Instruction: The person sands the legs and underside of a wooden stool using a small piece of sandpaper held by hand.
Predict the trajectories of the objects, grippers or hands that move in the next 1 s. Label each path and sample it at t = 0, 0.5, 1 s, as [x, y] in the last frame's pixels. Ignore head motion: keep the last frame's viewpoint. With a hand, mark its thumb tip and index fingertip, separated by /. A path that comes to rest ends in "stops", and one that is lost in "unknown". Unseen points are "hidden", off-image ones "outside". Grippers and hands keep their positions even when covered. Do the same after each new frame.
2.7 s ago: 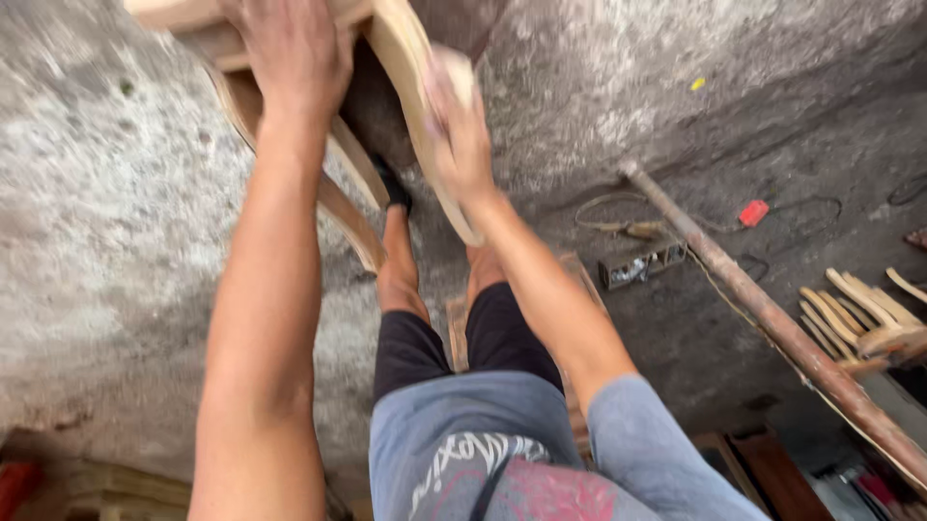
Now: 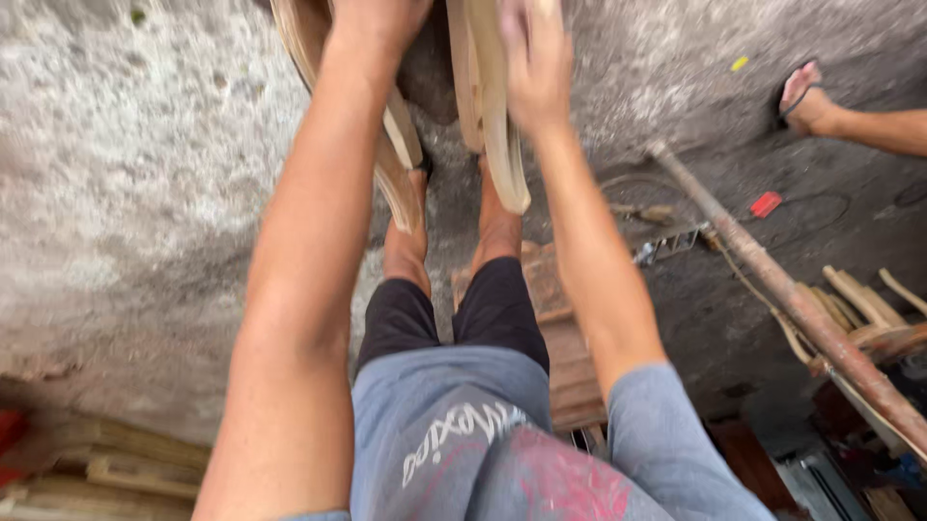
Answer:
small piece of sandpaper: [533, 12] [532, 214] [522, 153]
right hand: [507, 22]/[506, 4] [517, 215]/[519, 192] [545, 151]/[522, 144]

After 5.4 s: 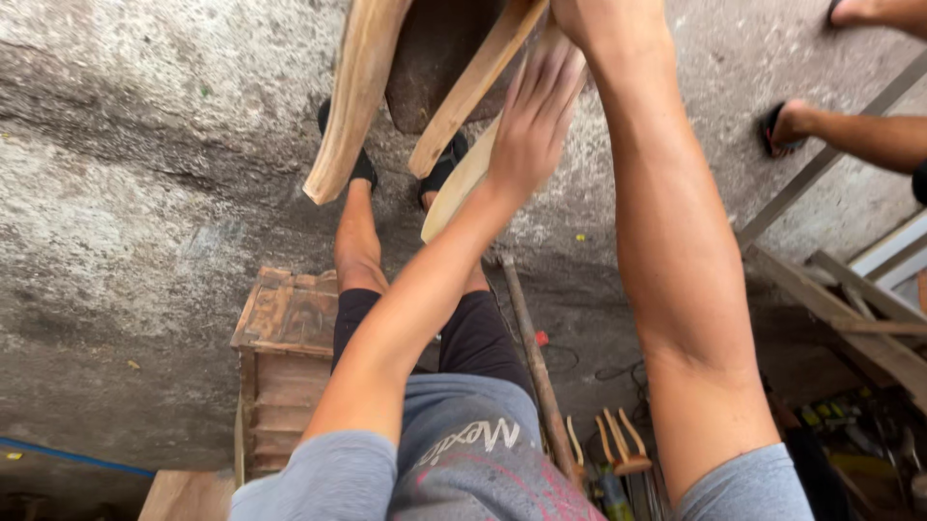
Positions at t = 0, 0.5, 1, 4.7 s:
small piece of sandpaper: hidden [529, 83] [402, 264] [567, 146]
left hand: [553, 122]/[555, 87] [527, 158]/[528, 125] [392, 258]/[401, 255] unknown

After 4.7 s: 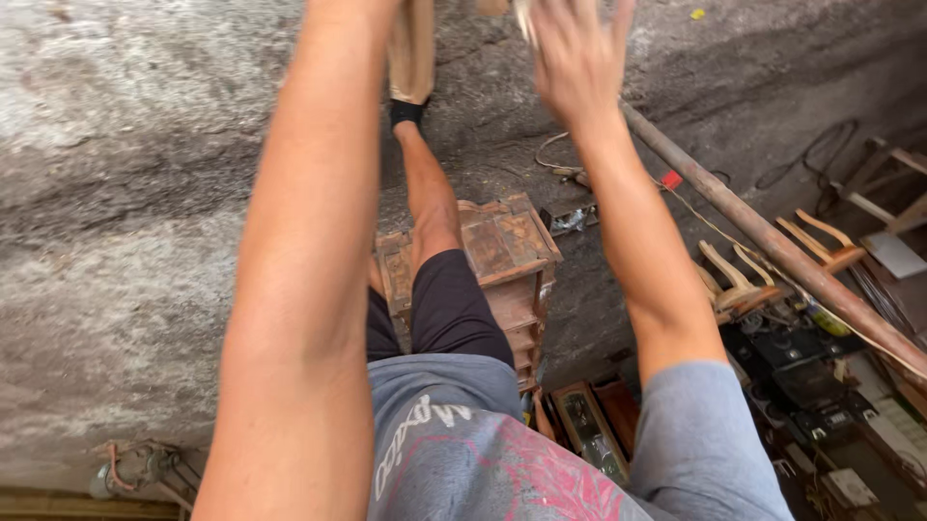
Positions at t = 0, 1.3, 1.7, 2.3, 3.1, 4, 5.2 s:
wooden stool with curved legs: hidden [492, 21] [511, 27] [511, 13] outside [600, 25] [555, 13]
small piece of sandpaper: [527, 20] hidden hidden [638, 5] [590, 179] [714, 66] outside

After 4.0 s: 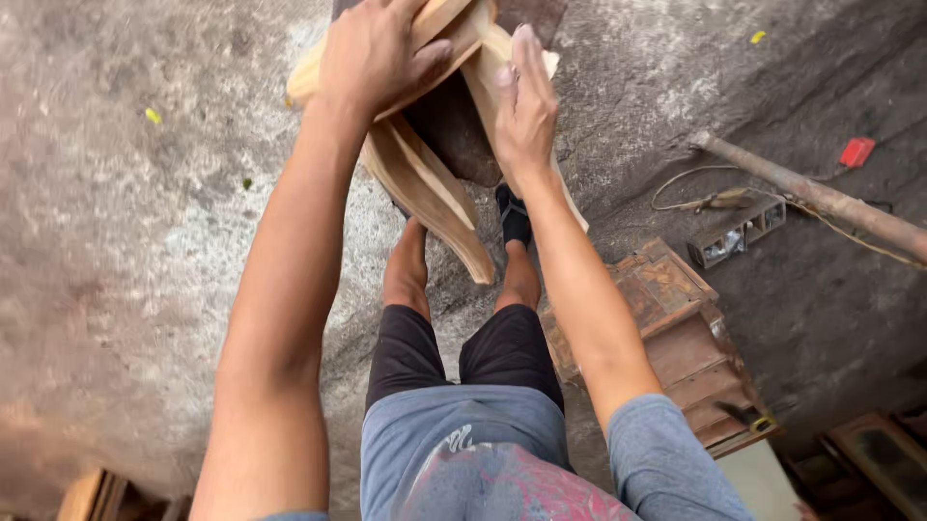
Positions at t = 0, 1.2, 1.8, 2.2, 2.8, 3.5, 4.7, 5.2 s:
wooden stool with curved legs: [427, 101] [445, 92] [458, 107] [459, 82] [453, 78] [433, 92] hidden hidden
small piece of sandpaper: [536, 64] outside [458, 11] outside [422, 48] [424, 119] hidden hidden
left hand: [439, 53]/outside [358, 111]/[343, 61] [386, 120]/[364, 50] [384, 97]/[367, 29] [368, 87]/[361, 7] outside unknown
right hand: [511, 82]/[526, 45] outside [416, 5]/outside outside [388, 52]/[407, 17] [402, 128]/[417, 99] [321, 122]/[351, 109] [332, 134]/[367, 127]

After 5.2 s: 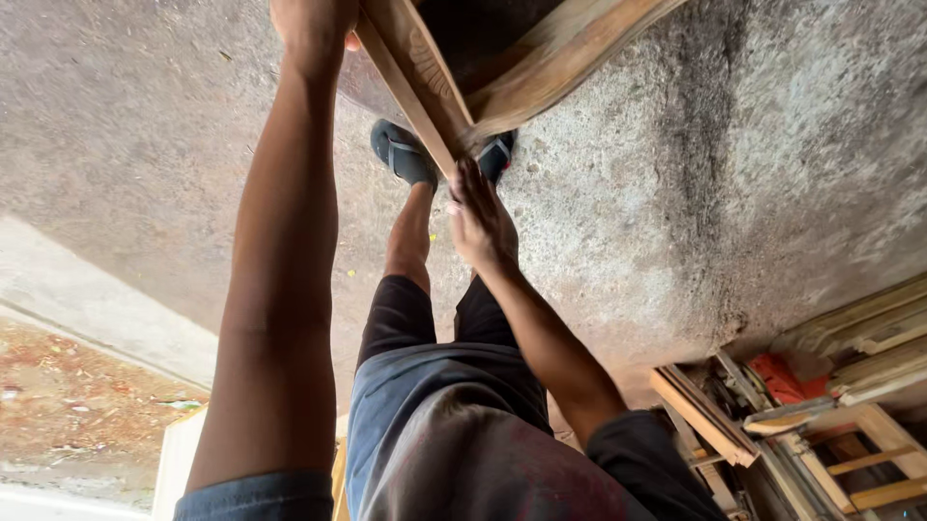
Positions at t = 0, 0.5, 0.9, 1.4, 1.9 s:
wooden stool with curved legs: hidden [468, 52] [430, 39] [440, 27] outside
small piece of sandpaper: hidden hidden [485, 78] [594, 0] outside
right hand: [446, 188]/[448, 158] [489, 184]/[482, 152] [467, 105]/[463, 98] [530, 45]/[531, 58] [591, 14]/outside

